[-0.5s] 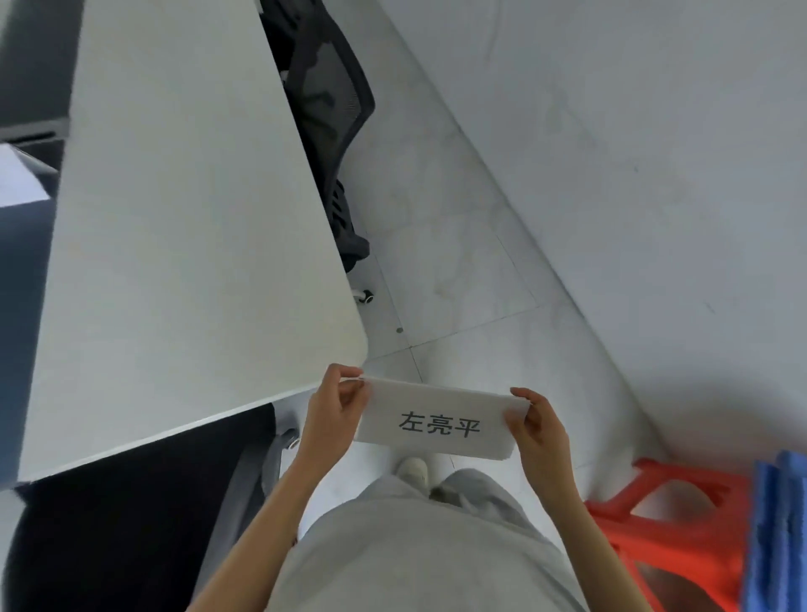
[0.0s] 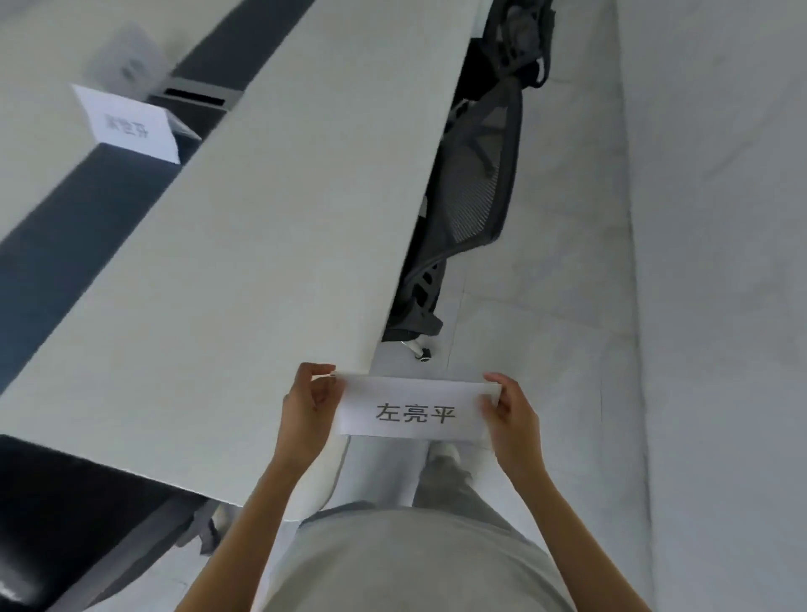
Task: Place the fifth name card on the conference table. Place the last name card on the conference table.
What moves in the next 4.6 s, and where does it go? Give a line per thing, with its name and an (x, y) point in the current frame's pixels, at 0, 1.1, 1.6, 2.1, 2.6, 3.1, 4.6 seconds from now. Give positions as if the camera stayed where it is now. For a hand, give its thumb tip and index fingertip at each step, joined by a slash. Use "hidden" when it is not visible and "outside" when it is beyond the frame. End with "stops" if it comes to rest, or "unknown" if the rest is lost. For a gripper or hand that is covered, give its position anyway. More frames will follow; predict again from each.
white name card reading 左亮平: (414, 408) (250, 292) (234, 242) (291, 169) (294, 170) (275, 136) (255, 90)
left hand: (335, 380)/(333, 371) (194, 341)/(181, 339) (167, 290)/(151, 263) (247, 192)/(242, 192) (253, 195)/(234, 192) (263, 162)/(236, 145) (205, 183)/(214, 177)
right hand: (483, 395)/(482, 378) (272, 246)/(265, 242) (259, 201)/(246, 196) (307, 135)/(297, 128) (333, 144)/(328, 143) (318, 131)/(304, 121) (277, 168)/(267, 167)

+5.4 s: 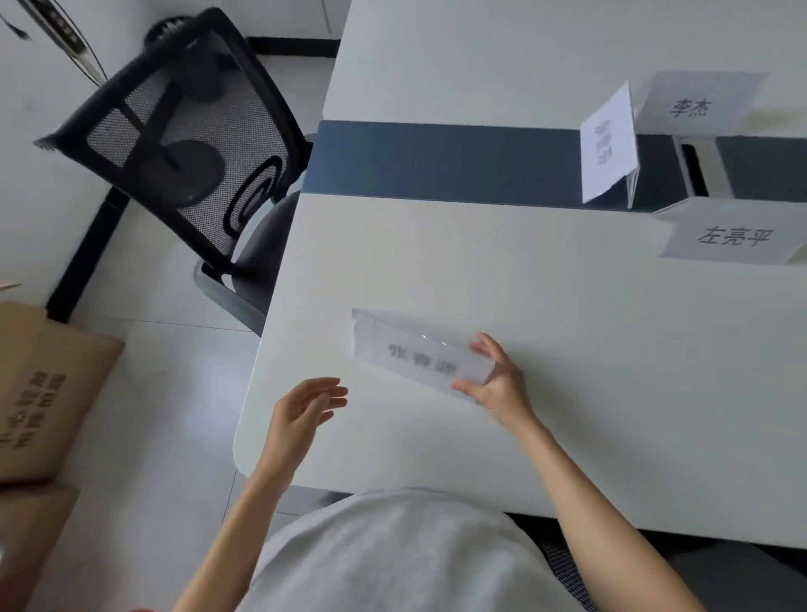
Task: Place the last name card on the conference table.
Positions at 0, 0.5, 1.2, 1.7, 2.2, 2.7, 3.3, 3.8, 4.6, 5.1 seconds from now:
white name card reading 张春源: (420, 355) (421, 418) outside outside outside outside outside outside outside outside
left hand: (323, 396)/(343, 384) (305, 388)/(327, 383) outside outside outside outside outside outside outside outside
right hand: (450, 388)/(473, 342) (419, 460)/(444, 445) outside outside outside outside outside outside outside outside

